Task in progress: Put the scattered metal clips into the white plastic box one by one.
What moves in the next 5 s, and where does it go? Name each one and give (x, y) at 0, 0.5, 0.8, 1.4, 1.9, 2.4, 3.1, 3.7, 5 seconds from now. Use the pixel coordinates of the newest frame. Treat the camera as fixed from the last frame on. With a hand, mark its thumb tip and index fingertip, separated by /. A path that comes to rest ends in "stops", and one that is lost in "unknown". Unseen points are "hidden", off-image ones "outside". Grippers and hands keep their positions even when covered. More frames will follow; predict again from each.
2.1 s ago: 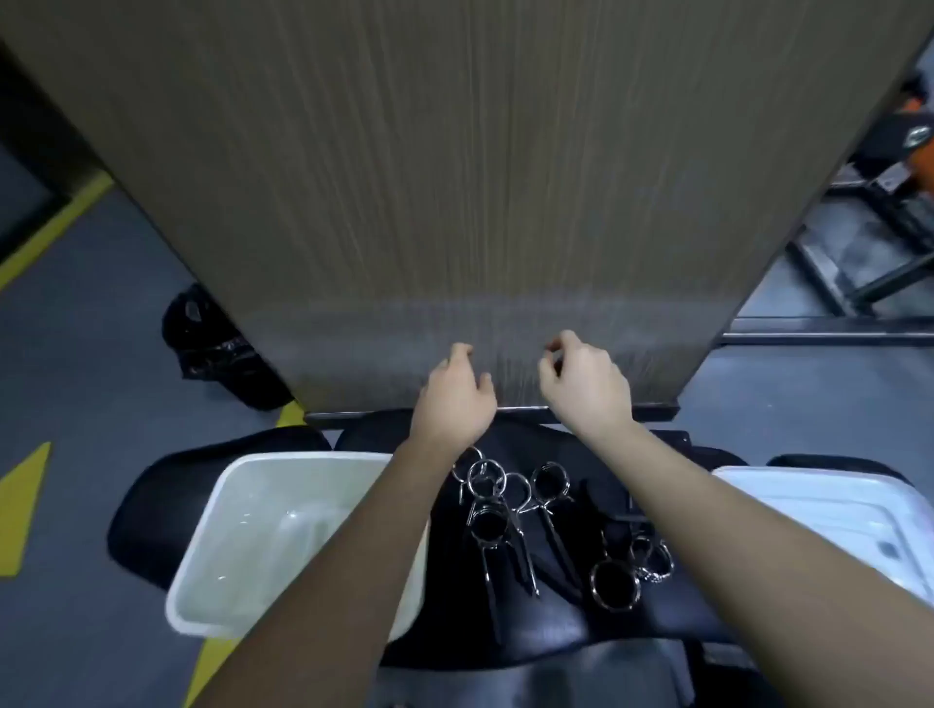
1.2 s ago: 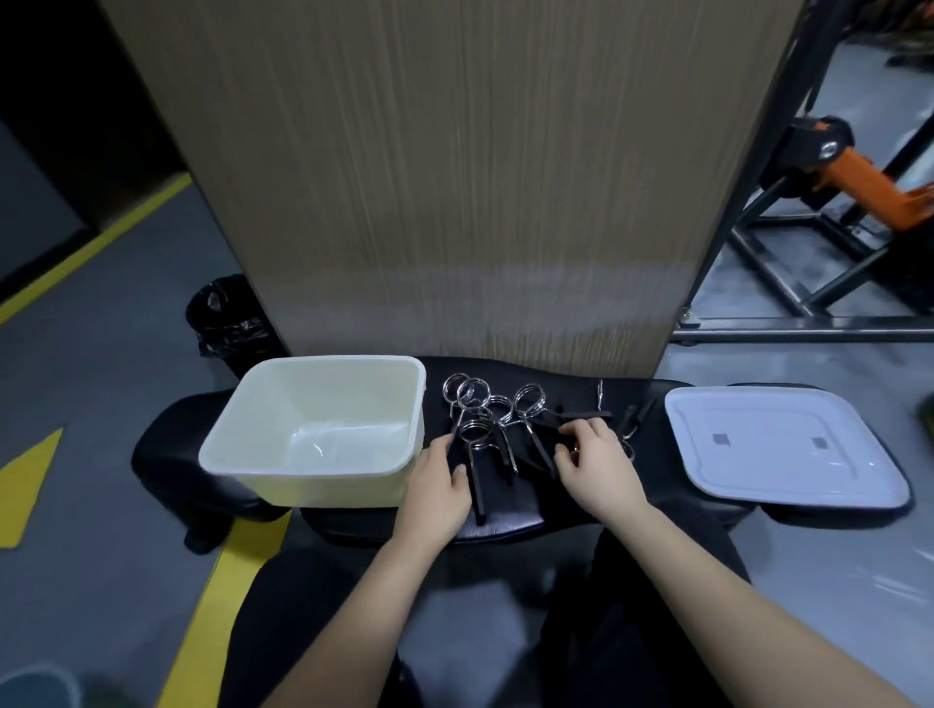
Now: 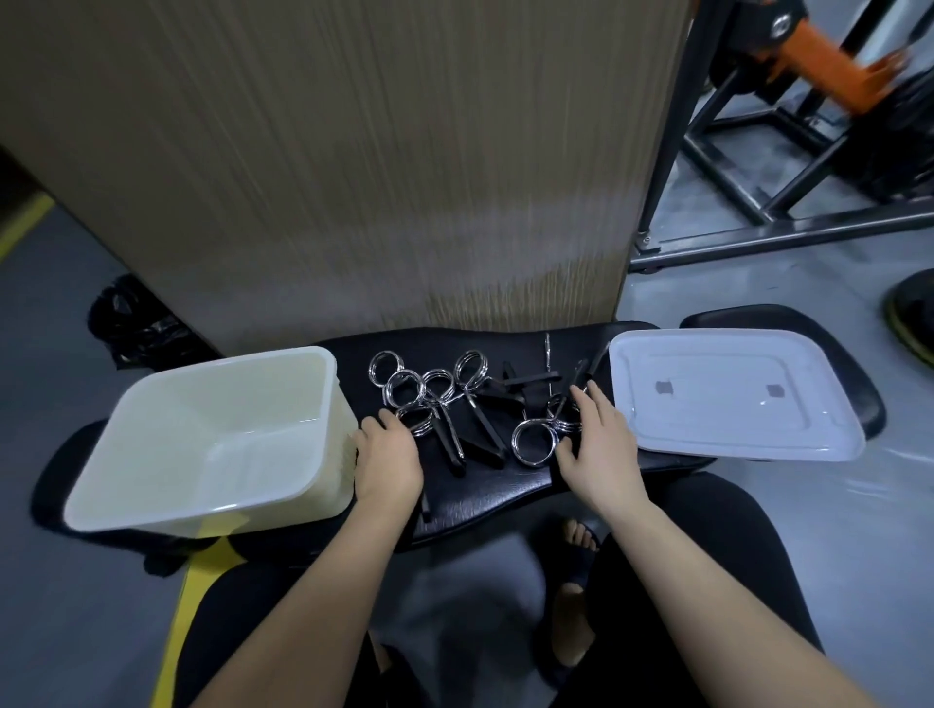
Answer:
white plastic box: (219, 445) (219, 445) (219, 445) (219, 445) (256, 434) (252, 433) (237, 437) (241, 436) (254, 439)
metal spring clip with black handles: (406, 403) (424, 379) (358, 351) (219, 394) (278, 428) (326, 466) (257, 468) stops
metal spring clip with one bare handle: (385, 381) (385, 381) (385, 381) (385, 381) (385, 381) (385, 381) (385, 381) (385, 381) (209, 354)
left hand: (400, 458)/(382, 420) (404, 425)/(399, 406) (322, 390)/(327, 379) (162, 399)/(181, 387) (242, 409)/(262, 409) (293, 458)/(317, 453) (313, 480)/(298, 488) (314, 455)/(301, 480) (146, 407)/(165, 376)
right hand: (568, 444)/(577, 393) (567, 442)/(577, 392) (540, 449)/(545, 397) (370, 468)/(381, 441) (341, 428)/(362, 443) (336, 422)/(361, 447) (379, 390)/(391, 417) (433, 376)/(446, 390) (349, 411)/(371, 363)

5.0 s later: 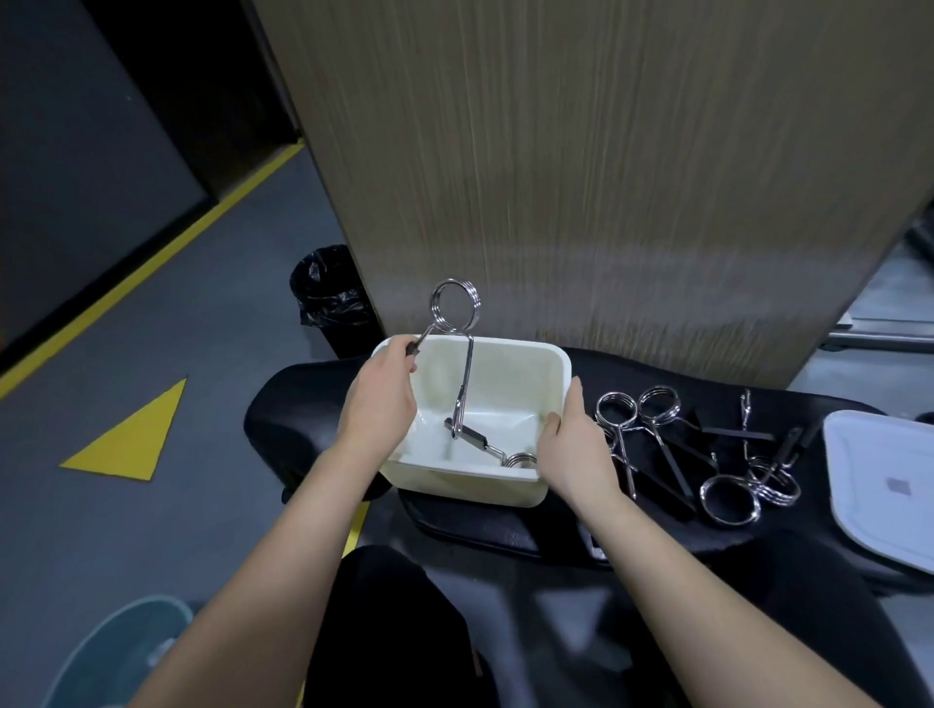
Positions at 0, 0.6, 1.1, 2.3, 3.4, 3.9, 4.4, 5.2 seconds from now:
metal spring clip with one bare handle: (451, 333) (495, 430) (507, 422) (505, 432) stops
metal spring clip with black handles: (657, 425) (657, 425) (657, 425) (657, 425) (626, 350) (615, 339) (504, 308) (488, 406)
left hand: (399, 366)/(416, 343) (460, 401)/(479, 405) (454, 407)/(460, 412) (520, 434)/(481, 457) (545, 387)/(563, 409) (604, 399)/(611, 410) (457, 365)/(460, 362) (464, 430)/(451, 425)
right hand: (559, 416)/(583, 376) (557, 410)/(579, 377) (557, 410)/(578, 375) (737, 450)/(731, 430) (673, 387)/(671, 372) (657, 393)/(655, 369) (554, 398)/(566, 400) (562, 397)/(565, 379)

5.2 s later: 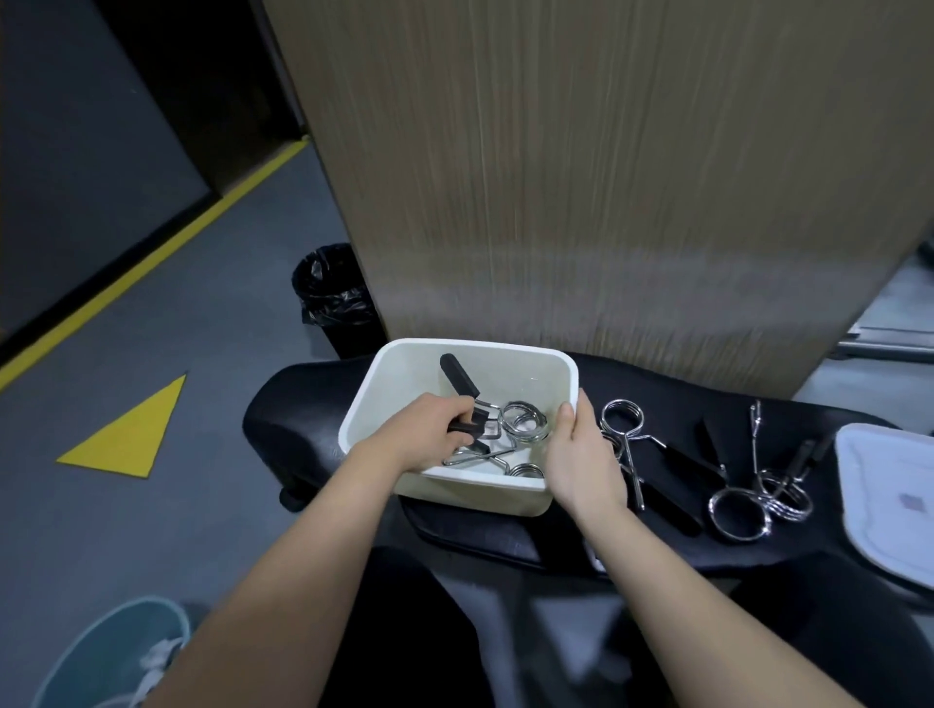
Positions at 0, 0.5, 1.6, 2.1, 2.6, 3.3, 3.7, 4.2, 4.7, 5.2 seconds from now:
metal spring clip with black handles: (496, 416) (509, 431) (502, 418) stops
metal spring clip with one bare handle: (628, 436) (628, 436) (631, 436) (624, 358) (610, 323) (479, 320) (512, 381) (493, 421) (499, 454) (499, 460)
left hand: (467, 437)/(455, 431) (480, 466)/(481, 451) (505, 432)/(482, 462) (516, 425)/(512, 422) (561, 412)/(590, 421) (467, 399)/(462, 393) (456, 422)/(451, 423) (452, 438)/(442, 435) (462, 472)/(450, 461) (453, 478)/(458, 466)
right hand: (570, 405)/(572, 386) (571, 406)/(575, 387) (651, 462)/(654, 482) (688, 405)/(657, 418) (672, 393)/(654, 421) (571, 407)/(579, 380) (579, 414)/(590, 378) (571, 411)/(582, 377) stops

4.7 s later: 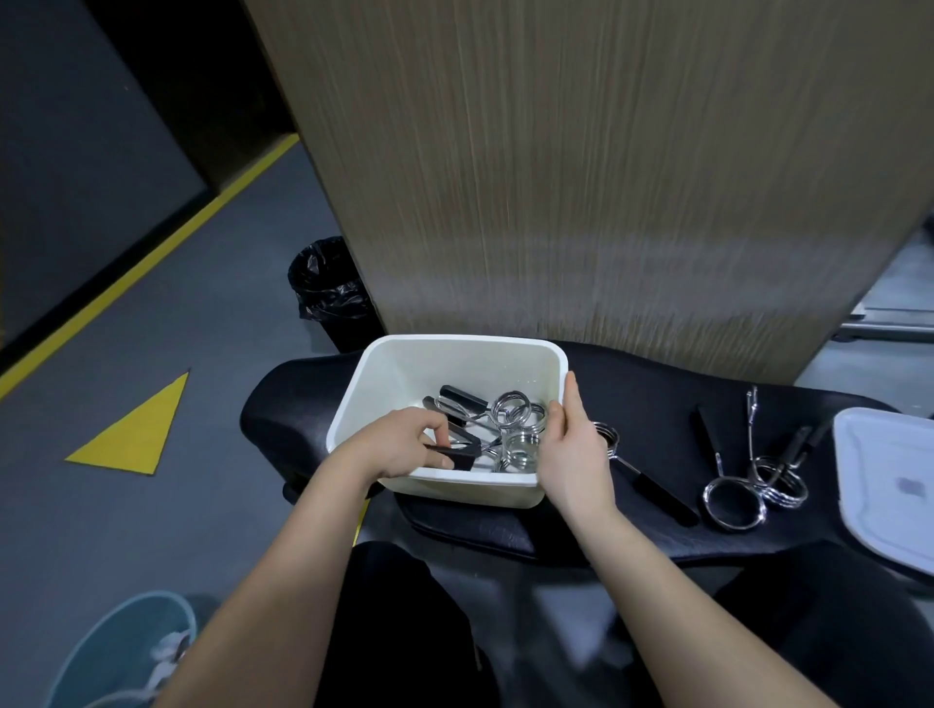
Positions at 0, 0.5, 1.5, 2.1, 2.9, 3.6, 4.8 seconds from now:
metal spring clip with one bare handle: (492, 447) (493, 452) (460, 420) (460, 420) (460, 420) hidden hidden
metal spring clip with black handles: (613, 457) (613, 457) (613, 457) (614, 460) (793, 418) (454, 354) (486, 432)
left hand: (452, 466)/(440, 455) (444, 471)/(450, 459) (534, 405)/(521, 442) (540, 425)/(517, 464) (623, 466)/(622, 460) (391, 389)/(392, 384) (432, 420)/(447, 413)
right hand: (558, 404)/(572, 369) (558, 405)/(574, 368) (570, 408)/(549, 393) (633, 483)/(651, 484) (661, 435)/(646, 419) (543, 402)/(584, 405) (552, 412)/(557, 426)

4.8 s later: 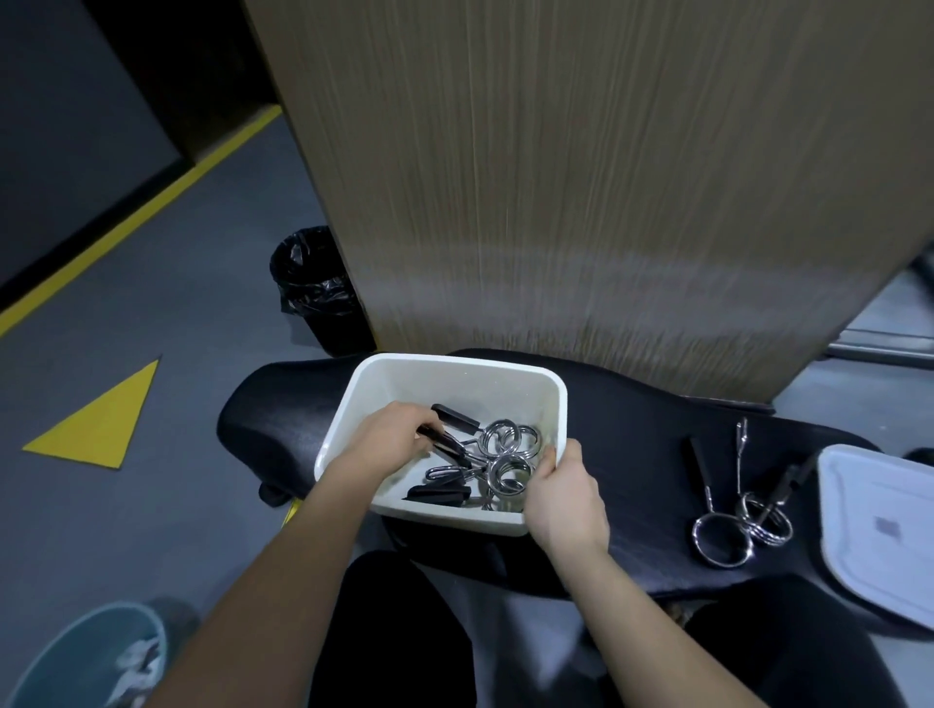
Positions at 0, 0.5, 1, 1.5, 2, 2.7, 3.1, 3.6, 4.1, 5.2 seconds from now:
white plastic box: (445, 441) (444, 445) (469, 451) (469, 451) (469, 451) (469, 451) (469, 451) (487, 464) (479, 455) (484, 446)
metal spring clip with black handles: (483, 464) (519, 488) stops
metal spring clip with black handles: (719, 518) (719, 518) (719, 518) (719, 518) (699, 514) (732, 518) (726, 488) (494, 369) (478, 397) (517, 432)
left hand: (425, 443)/(441, 437) (489, 453)/(482, 466) (530, 507)/(490, 521) (592, 457)/(547, 445) (556, 475)/(556, 457) (651, 503)/(670, 431) (618, 480)/(655, 454) (449, 421)/(457, 411) (430, 438)/(438, 428) (471, 465)/(462, 438)
right hand: (553, 448)/(555, 460) (554, 446)/(555, 461) (646, 455)/(626, 468) (767, 486)/(788, 483) (740, 482)/(746, 487) (765, 473)/(758, 489) (727, 426)/(722, 413) (615, 431)/(643, 421) (599, 429)/(612, 399) (606, 427)/(618, 397)

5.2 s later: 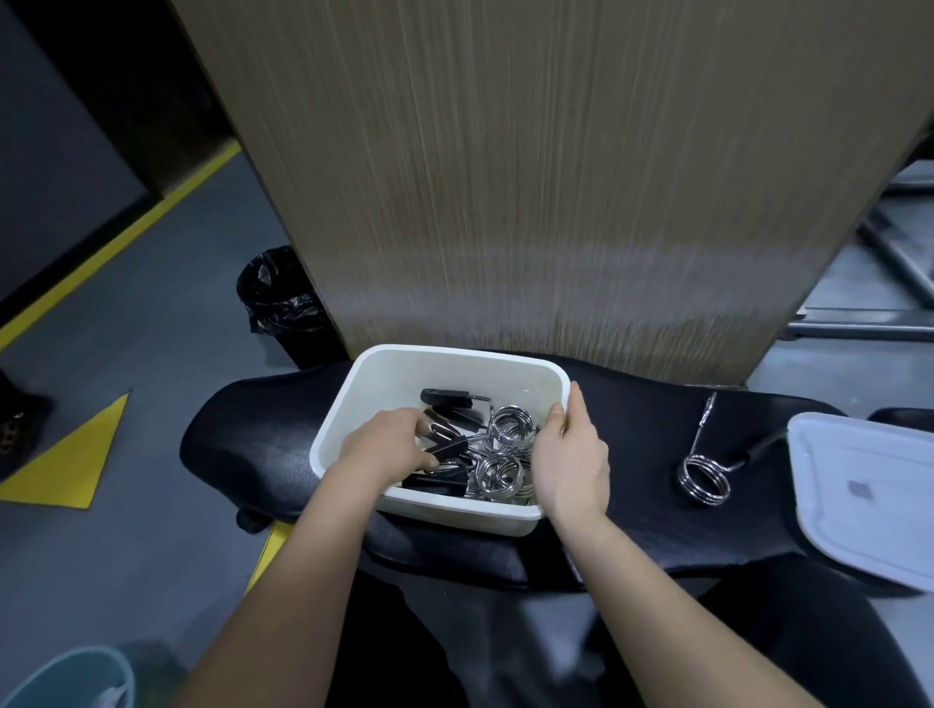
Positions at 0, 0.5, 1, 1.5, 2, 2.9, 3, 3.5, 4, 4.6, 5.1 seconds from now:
metal spring clip with one bare handle: (706, 463) (706, 463) (706, 463) (701, 463) (679, 460) (483, 409) (467, 415) (474, 437) (475, 462) (472, 464) (475, 453)
left hand: (438, 461)/(428, 435) (516, 434)/(497, 464) (566, 444)/(537, 487) (575, 438)/(553, 438) (593, 452)/(586, 366) (433, 455)/(428, 461) (423, 459)/(414, 466) (428, 448)/(428, 453) (433, 482)/(437, 473) (421, 489)/(429, 480) (537, 463)/(535, 439)
right hand: (566, 406)/(577, 377) (583, 409)/(571, 389) (684, 459)/(683, 458) (674, 464)/(727, 475) (669, 472)/(657, 464) (538, 414)/(574, 405) (541, 419)/(567, 403) (568, 410)/(557, 397) (566, 412)/(560, 395) (567, 415)/(559, 396) (603, 423)/(575, 430)

